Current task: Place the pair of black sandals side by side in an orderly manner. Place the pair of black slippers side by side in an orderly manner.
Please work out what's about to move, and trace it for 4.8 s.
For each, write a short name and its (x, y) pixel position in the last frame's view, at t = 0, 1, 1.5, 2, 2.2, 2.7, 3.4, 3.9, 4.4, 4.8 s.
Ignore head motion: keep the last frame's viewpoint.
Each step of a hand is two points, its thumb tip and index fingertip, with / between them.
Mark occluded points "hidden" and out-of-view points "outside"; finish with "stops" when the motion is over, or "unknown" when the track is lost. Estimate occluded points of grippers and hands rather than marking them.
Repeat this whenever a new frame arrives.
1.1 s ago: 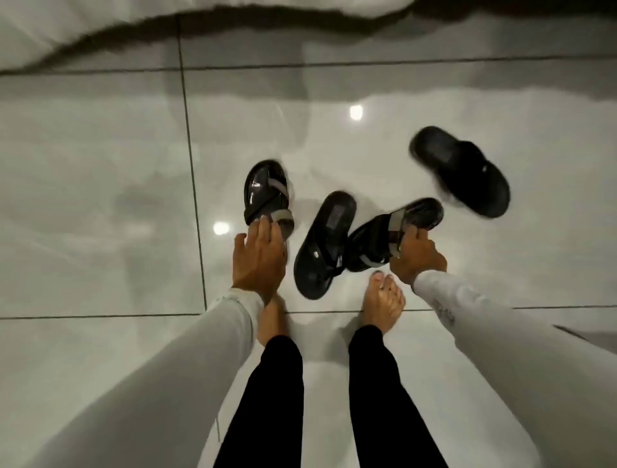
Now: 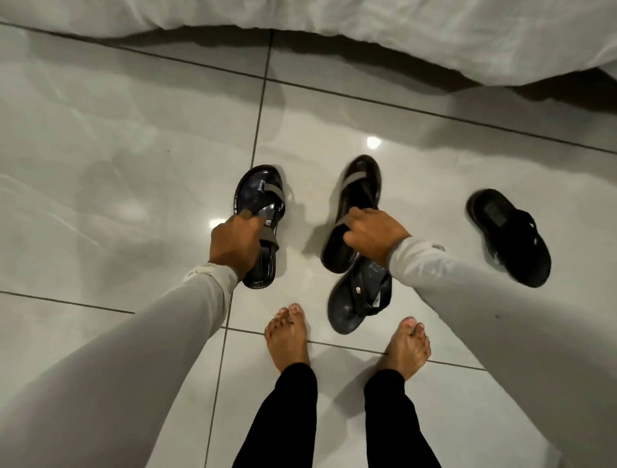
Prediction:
black sandal with grey straps: (259, 226) (273, 204) (234, 231) (257, 230) (260, 231) (296, 233) (300, 234) (323, 178) (326, 159) (329, 160)
black sandal with grey straps: (352, 212) (321, 210) (326, 210) (337, 219) (349, 212) (342, 166) (237, 197) (276, 171) (280, 152) (279, 150)
left hand: (259, 237)/(263, 224) (277, 218)/(279, 204) (249, 228)/(238, 241) (255, 236)/(235, 225) (272, 238)/(265, 234) (246, 213)/(225, 196) (229, 225)/(235, 216) (269, 170)/(271, 162) (273, 155)/(279, 140) (336, 266)/(340, 251)
right hand: (357, 235)/(353, 233) (323, 224)/(324, 217) (318, 227)/(328, 222) (323, 233)/(343, 228) (356, 230)/(361, 214) (353, 178)/(349, 174) (313, 254)/(308, 234) (332, 189)/(325, 168) (337, 174)/(327, 144) (452, 255)/(447, 223)

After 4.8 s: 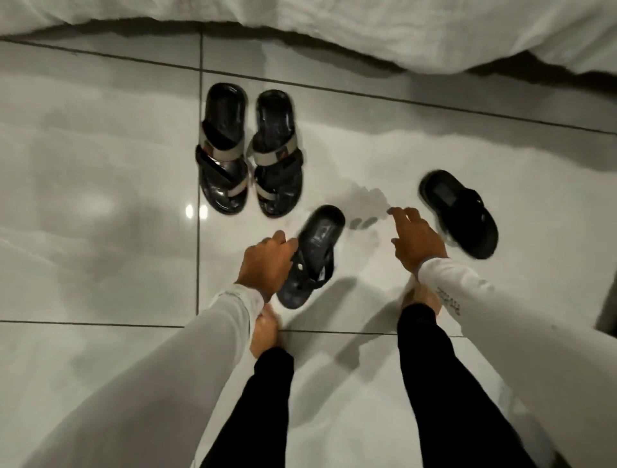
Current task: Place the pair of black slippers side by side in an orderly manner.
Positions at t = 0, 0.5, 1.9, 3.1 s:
black flip-flop slipper: (311, 257) (311, 247) (424, 211) (524, 178)
black flip-flop slipper: (460, 214) (460, 211) (461, 215) (566, 181)
left hand: (287, 264)/(290, 248) (316, 279)/(316, 273) (425, 241)/(430, 225) (529, 213)/(534, 191)
right hand: (399, 242)/(393, 211) (466, 242)/(459, 226) (478, 247)/(476, 231) (573, 212)/(572, 193)

